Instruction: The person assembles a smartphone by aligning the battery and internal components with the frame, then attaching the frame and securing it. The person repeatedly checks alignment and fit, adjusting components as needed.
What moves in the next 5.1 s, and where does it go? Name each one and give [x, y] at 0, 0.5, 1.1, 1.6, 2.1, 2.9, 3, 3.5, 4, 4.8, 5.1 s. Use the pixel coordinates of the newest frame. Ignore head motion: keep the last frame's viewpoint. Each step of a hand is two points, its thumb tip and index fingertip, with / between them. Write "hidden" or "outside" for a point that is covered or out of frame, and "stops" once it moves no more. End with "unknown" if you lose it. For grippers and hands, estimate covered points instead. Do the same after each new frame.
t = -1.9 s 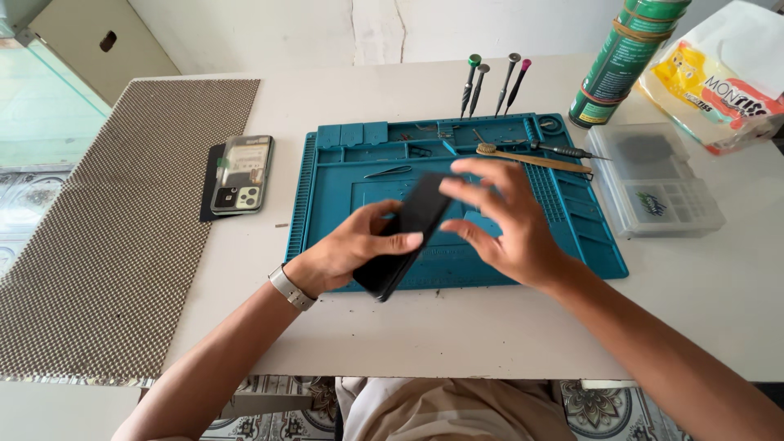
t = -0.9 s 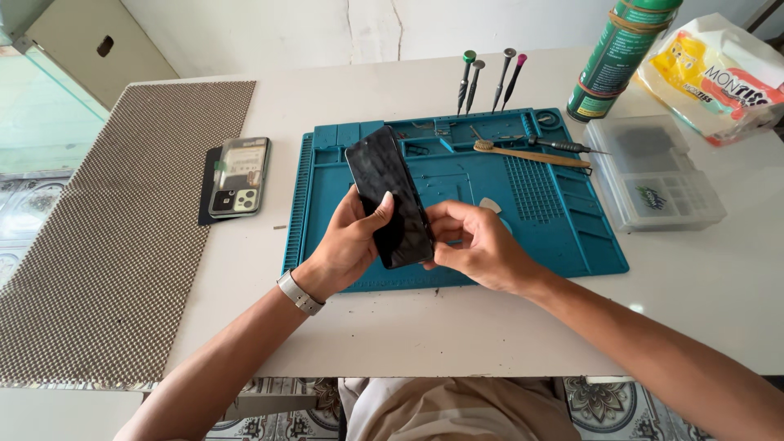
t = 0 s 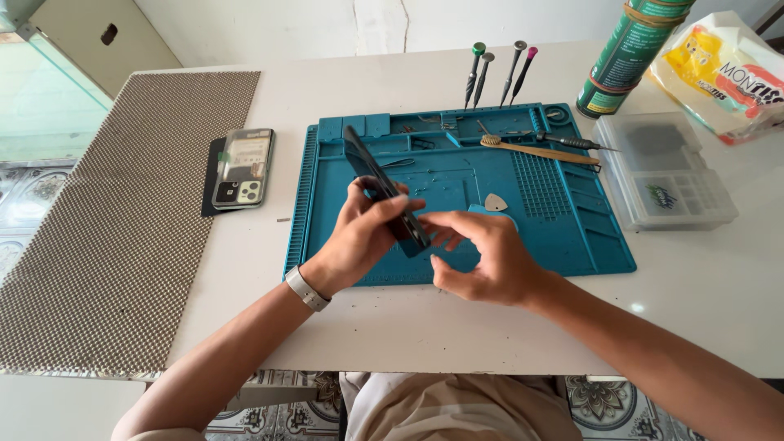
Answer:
black smartphone with exposed battery: [386, 191] [383, 194] [384, 193] [401, 214] [404, 209] [416, 216] [414, 223] [394, 208] [402, 205] [418, 223] [419, 225]
black plastic phone frame: [388, 190] [386, 192] [385, 191] [401, 214] [401, 213] [416, 219] [414, 225] [393, 202] [402, 207] [418, 223] [419, 225]
left hand: [398, 201]/[387, 183] [387, 180]/[399, 194] [392, 185]/[401, 191] [417, 249]/[406, 174] [422, 245]/[405, 184] [380, 226]/[386, 170] [382, 238]/[393, 180] [365, 202]/[387, 190] [378, 220]/[392, 194] [393, 258]/[412, 217] [393, 259]/[413, 216]
right hand: [437, 261]/[424, 218] [425, 262]/[416, 223] [425, 256]/[417, 216] [443, 255]/[432, 218] [431, 259]/[434, 239] [448, 243]/[443, 227] [447, 244]/[442, 228] [471, 194]/[474, 179] [492, 244]/[482, 201] [440, 249]/[441, 234] [427, 254]/[425, 238]

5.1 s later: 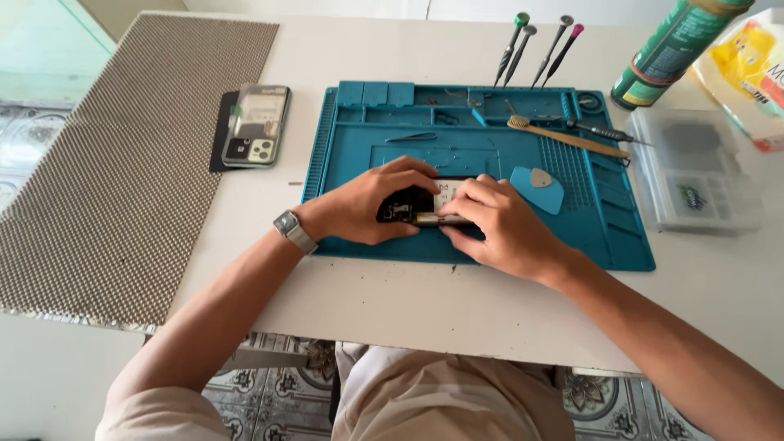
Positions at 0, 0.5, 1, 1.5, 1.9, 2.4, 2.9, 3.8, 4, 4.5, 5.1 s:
black smartphone with exposed battery: [439, 203] [436, 205] [437, 206] [437, 207] [440, 205] [440, 204] [440, 204] [439, 196] [440, 200] [444, 202] [443, 219]
black plastic phone frame: [439, 203] [436, 205] [437, 206] [437, 207] [440, 205] [440, 204] [440, 204] [439, 196] [440, 200] [444, 202] [443, 219]
left hand: [408, 237]/[434, 194] [399, 235]/[420, 184] [400, 236]/[418, 192] [400, 236]/[412, 198] [403, 241]/[421, 181] [385, 156]/[379, 127] [395, 222]/[401, 160] [395, 217]/[403, 180] [395, 225]/[403, 182] [395, 232]/[407, 178] [412, 215]/[414, 198]
right hand: [445, 235]/[445, 218] [440, 230]/[442, 226] [438, 227]/[444, 224] [458, 245]/[459, 231] [472, 236]/[473, 226] [520, 167]/[528, 168] [544, 148]/[547, 150] [486, 214]/[485, 188] [469, 240]/[467, 213] [465, 246]/[478, 173] [490, 218]/[477, 216]

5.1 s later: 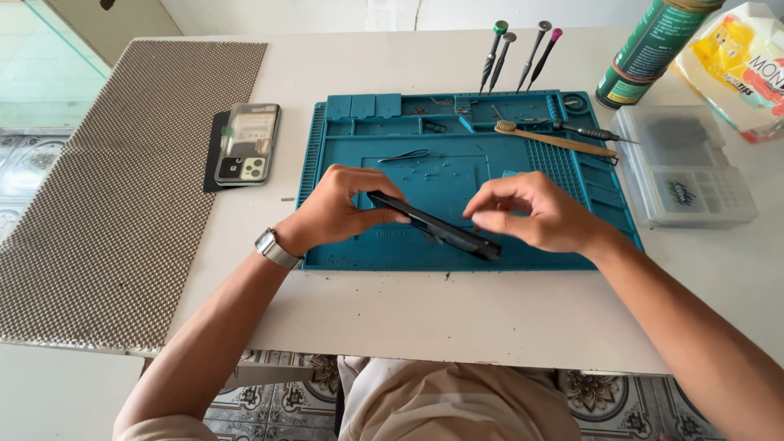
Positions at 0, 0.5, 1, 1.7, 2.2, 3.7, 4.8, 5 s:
black smartphone with exposed battery: [435, 225] [448, 247] [444, 226] [450, 221] [453, 225] [457, 223] [441, 203] [447, 202]
black plastic phone frame: [435, 225] [448, 247] [438, 230] [437, 228] [445, 228] [452, 223] [439, 203] [445, 202]
left hand: [404, 222]/[406, 206] [411, 226]/[415, 212] [425, 218]/[409, 142] [426, 250]/[442, 156] [439, 255]/[456, 161] [452, 244]/[463, 155] [451, 242]/[417, 119] [449, 236]/[421, 117]
right hand: [480, 223]/[468, 221] [469, 251]/[438, 221] [461, 258]/[441, 178] [447, 265]/[457, 149] [453, 245]/[458, 156] [459, 224]/[465, 165] [458, 259]/[446, 160] [459, 258]/[443, 163]

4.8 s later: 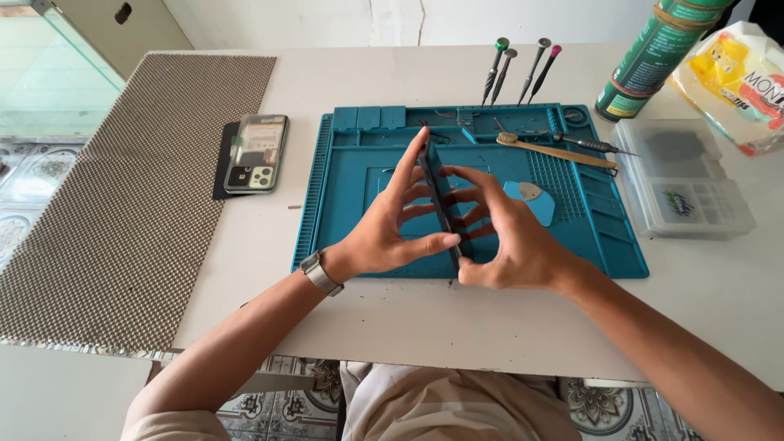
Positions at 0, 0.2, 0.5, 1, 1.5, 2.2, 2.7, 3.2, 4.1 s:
black smartphone with exposed battery: [443, 211] [449, 210] [444, 207] [454, 187] [450, 181] [474, 180] [492, 169] [493, 168] [485, 164]
black plastic phone frame: [441, 211] [447, 210] [444, 207] [454, 187] [450, 181] [474, 180] [492, 169] [493, 168] [485, 164]
left hand: [453, 248]/[419, 130] [451, 243]/[423, 129] [442, 218]/[407, 130] [418, 185]/[423, 170] [410, 184]/[422, 173] [425, 192]/[442, 187] [432, 205]/[457, 191] [434, 209]/[453, 191] [429, 202]/[445, 185]
right hand: [460, 265]/[448, 169] [461, 264]/[445, 172] [464, 260]/[445, 189] [542, 165]/[470, 169] [504, 197]/[486, 136] [490, 198]/[524, 119] [478, 206]/[510, 129] [469, 212]/[504, 131] [449, 229]/[487, 140]

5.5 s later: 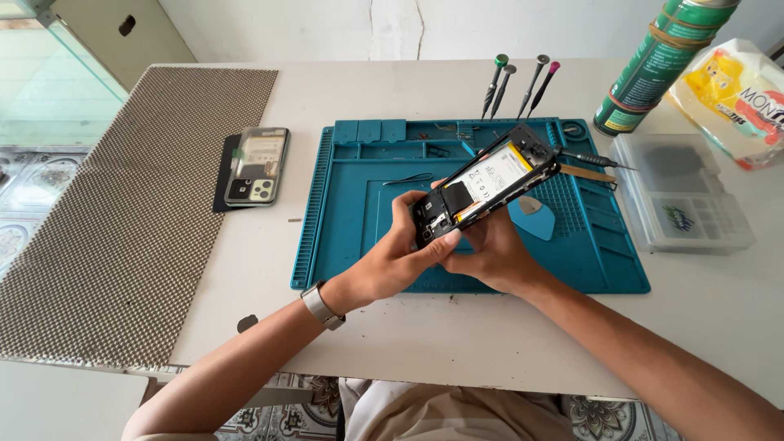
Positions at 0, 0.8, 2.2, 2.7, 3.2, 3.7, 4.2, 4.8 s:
black smartphone with exposed battery: [485, 184] [481, 187] [460, 190] [458, 187] [464, 195] [461, 201] [459, 200] [452, 221]
black plastic phone frame: [483, 181] [473, 185] [448, 186] [446, 183] [452, 188] [439, 178] [418, 167] [409, 161]
left hand: [453, 237]/[432, 198] [428, 215]/[429, 201] [441, 224]/[438, 217] [439, 220]/[438, 221] [455, 228]/[433, 215] [427, 205]/[433, 202] [402, 184]/[428, 200] [397, 182]/[417, 191]
right hand: [443, 260]/[456, 180] [449, 249]/[455, 186] [434, 274]/[425, 204] [435, 268]/[437, 189] [447, 276]/[438, 204] [469, 236]/[441, 204] [495, 186]/[453, 186] [482, 186]/[457, 204]

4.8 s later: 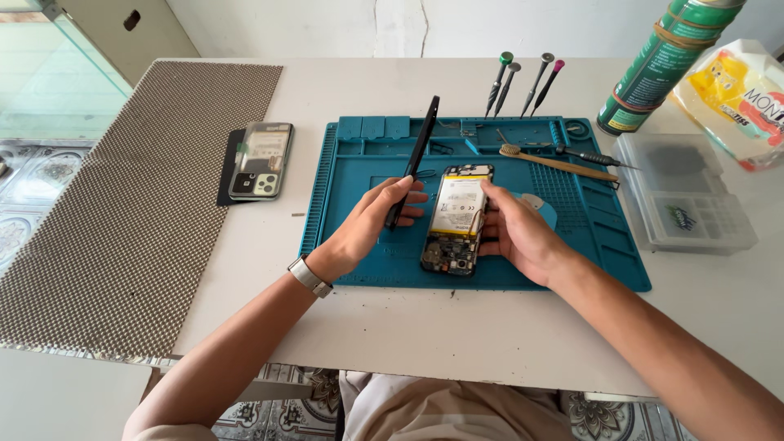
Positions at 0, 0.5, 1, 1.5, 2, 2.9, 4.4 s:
black smartphone with exposed battery: [456, 219] [453, 200] [452, 219] [442, 239] [433, 237] stops
black plastic phone frame: [414, 159] [400, 154] [411, 165] [412, 162] [430, 178] [413, 153] [404, 141]
left hand: [402, 180]/[422, 189] [381, 162]/[419, 189] [397, 179]/[420, 209] [407, 191]/[401, 213] [423, 233]/[439, 211] [412, 192]/[408, 185] [404, 180]/[405, 176]
right hand: [487, 185]/[461, 202] [509, 186]/[462, 197] [516, 179]/[496, 186] [478, 279]/[483, 215] [477, 282]/[473, 199] [440, 259]/[437, 247] [421, 255]/[429, 255]

